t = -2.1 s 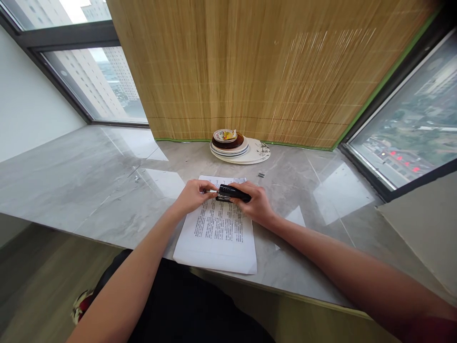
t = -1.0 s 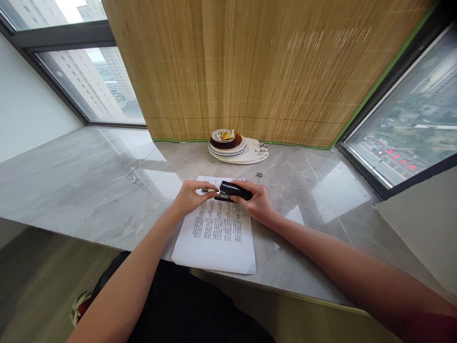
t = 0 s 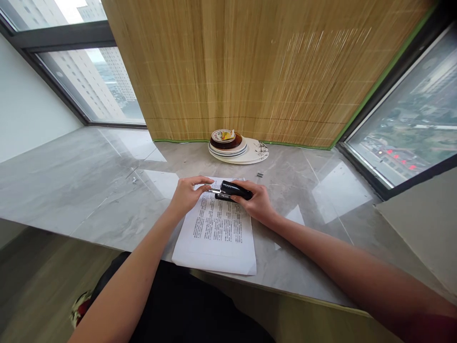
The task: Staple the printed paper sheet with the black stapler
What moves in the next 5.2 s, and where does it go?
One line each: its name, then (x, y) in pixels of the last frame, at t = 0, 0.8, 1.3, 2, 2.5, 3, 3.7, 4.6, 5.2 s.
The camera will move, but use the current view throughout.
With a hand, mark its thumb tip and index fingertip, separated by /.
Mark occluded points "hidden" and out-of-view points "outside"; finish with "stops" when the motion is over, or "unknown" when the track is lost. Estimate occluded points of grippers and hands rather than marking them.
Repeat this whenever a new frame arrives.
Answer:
black stapler: (233, 191) (234, 192) (234, 192) (224, 203) (229, 209) (257, 217) (197, 208) (233, 212) (229, 212)
printed paper sheet: (217, 225) (217, 225) (217, 225) (217, 225) (217, 225) (244, 238) (186, 226) (223, 230) (222, 230)
left hand: (213, 185)/(214, 182) (217, 192)/(218, 191) (207, 193)/(211, 191) (211, 198)/(206, 190) (200, 184)/(198, 186) (190, 176)/(191, 174) (163, 162)/(165, 162) (202, 199)/(207, 193) (202, 202)/(206, 196)
right hand: (232, 196)/(230, 183) (232, 196)/(229, 184) (232, 196)/(230, 183) (223, 210)/(219, 196) (228, 215)/(222, 201) (261, 192)/(258, 188) (185, 188)/(187, 176) (223, 192)/(214, 192) (236, 217)/(232, 205)

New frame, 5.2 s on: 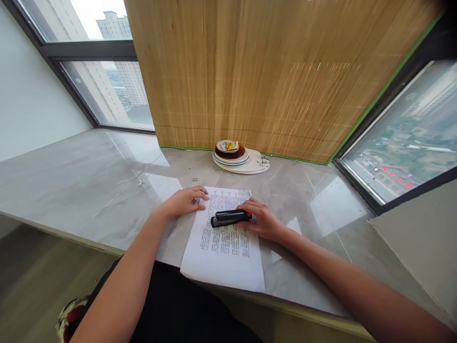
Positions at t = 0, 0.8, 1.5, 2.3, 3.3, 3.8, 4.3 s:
black stapler: (231, 218) (231, 216) (231, 215) (231, 215) (232, 214) (236, 205) (236, 207)
left hand: (205, 208)/(209, 201) (205, 207)/(207, 202) (205, 207)/(208, 201) (205, 207)/(207, 202) (205, 206)/(207, 200) (217, 200)/(221, 198) (213, 197)/(220, 196)
right hand: (238, 224)/(234, 212) (252, 208)/(257, 222) (251, 208)/(263, 220) (251, 208)/(264, 220) (239, 216)/(239, 210) (248, 216)/(242, 216) (247, 219)/(239, 225)

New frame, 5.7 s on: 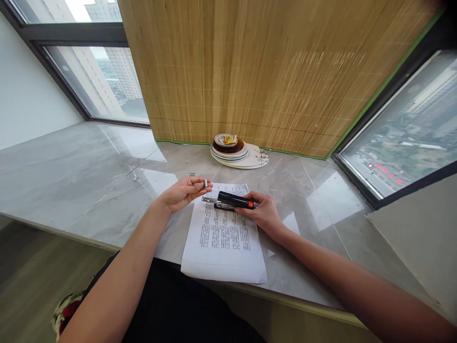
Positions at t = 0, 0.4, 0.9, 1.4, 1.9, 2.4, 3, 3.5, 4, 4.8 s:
small strip of staples: (191, 173) (191, 173) (191, 173) (191, 173) (191, 173) (191, 173) (191, 173) hidden hidden (208, 198)
small strip of staples: (206, 183) (209, 188) (214, 201) (230, 219) (235, 220) (238, 218) (265, 184) stops
left hand: (205, 185)/(209, 182) (208, 189)/(209, 187) (214, 203)/(213, 202) (229, 222)/(228, 218) (235, 224)/(233, 221) (233, 217)/(231, 216) (189, 181)/(191, 174) (191, 183)/(193, 184) (212, 185)/(212, 178) (217, 203)/(218, 199)
right hand: (236, 209)/(242, 205) (237, 209)/(242, 205) (236, 209)/(242, 204) (237, 221)/(233, 215) (237, 223)/(235, 220) (240, 224)/(242, 221) (266, 187)/(264, 186) (265, 182)/(261, 180) (237, 209)/(230, 193) (238, 208)/(233, 196)

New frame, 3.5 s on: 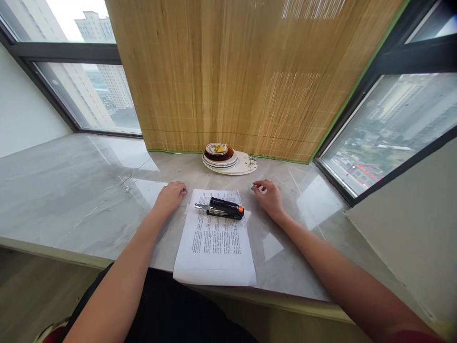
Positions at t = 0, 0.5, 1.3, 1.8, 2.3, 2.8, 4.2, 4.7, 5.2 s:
black stapler: (225, 209) (226, 206) (227, 208) (228, 207) (228, 208) (228, 207) (229, 209) (263, 195) (257, 224)
left hand: (185, 192)/(187, 192) (204, 192)/(205, 185) (209, 209)/(210, 206) (210, 211)/(212, 209) (210, 212)/(212, 207) (204, 211)/(205, 207) (212, 208)/(214, 202) (220, 218)/(227, 207) (230, 231)/(235, 208)
right hand: (254, 187)/(251, 186) (228, 215)/(222, 200) (230, 213)/(225, 202) (230, 213)/(225, 203) (230, 213)/(225, 203) (230, 213)/(225, 203) (230, 213)/(226, 203) (263, 199)/(262, 192) (262, 230)/(255, 221)

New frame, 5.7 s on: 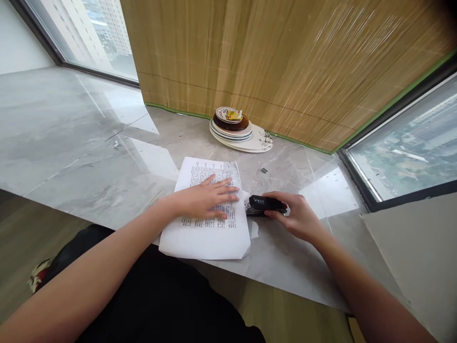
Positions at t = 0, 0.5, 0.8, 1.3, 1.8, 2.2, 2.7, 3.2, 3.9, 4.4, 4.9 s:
black stapler: (266, 206) (260, 205) (253, 204) (248, 203) (247, 205) (273, 200) (211, 177) (262, 195) (182, 172) (202, 180) (213, 182)
printed paper sheet: (207, 208) (212, 209) (212, 209) (211, 209) (212, 209) (209, 210) (208, 212) (257, 225) (179, 199) (196, 209) (213, 213)
left hand: (226, 218)/(242, 202) (225, 228)/(246, 224) (225, 230)/(246, 223) (225, 230)/(245, 224) (225, 230)/(244, 224) (222, 232)/(246, 214) (189, 149)/(189, 156) (183, 144)/(185, 150) (158, 127)/(164, 136) (160, 133)/(164, 141) (193, 181)/(199, 173)
right hand: (265, 211)/(260, 202) (260, 208)/(249, 192) (257, 206)/(244, 192) (254, 206)/(240, 193) (257, 210)/(239, 196) (274, 204)/(274, 197) (211, 181)/(212, 177) (263, 182)/(263, 184) (182, 161)/(184, 149) (204, 170)/(202, 157) (230, 168)/(228, 170)

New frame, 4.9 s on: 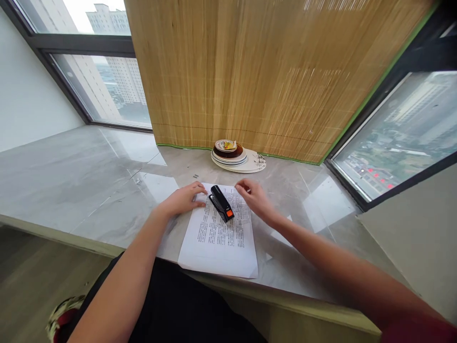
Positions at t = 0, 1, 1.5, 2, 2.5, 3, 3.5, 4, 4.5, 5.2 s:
black stapler: (221, 203) (224, 199) (225, 199) (224, 199) (227, 200) (227, 195) (230, 197) (260, 174) (240, 185) (235, 196)
small strip of staples: hidden hidden hidden hidden hidden hidden (207, 190) (191, 177) (209, 181) hidden
left hand: (204, 204)/(208, 196) (212, 209)/(213, 200) (211, 207)/(210, 202) (210, 207)/(210, 202) (213, 205)/(214, 199) (206, 186)/(211, 187) (206, 186)/(213, 184) (193, 175)/(196, 172) (212, 182)/(213, 173) (232, 202)/(228, 194)
right hand: (234, 189)/(233, 191) (246, 192)/(241, 195) (247, 192)/(248, 206) (245, 194)/(254, 206) (232, 204)/(230, 197) (241, 207)/(230, 203) (241, 211)/(229, 211) (266, 182)/(270, 175) (246, 191)/(249, 185) (236, 199)/(237, 187)

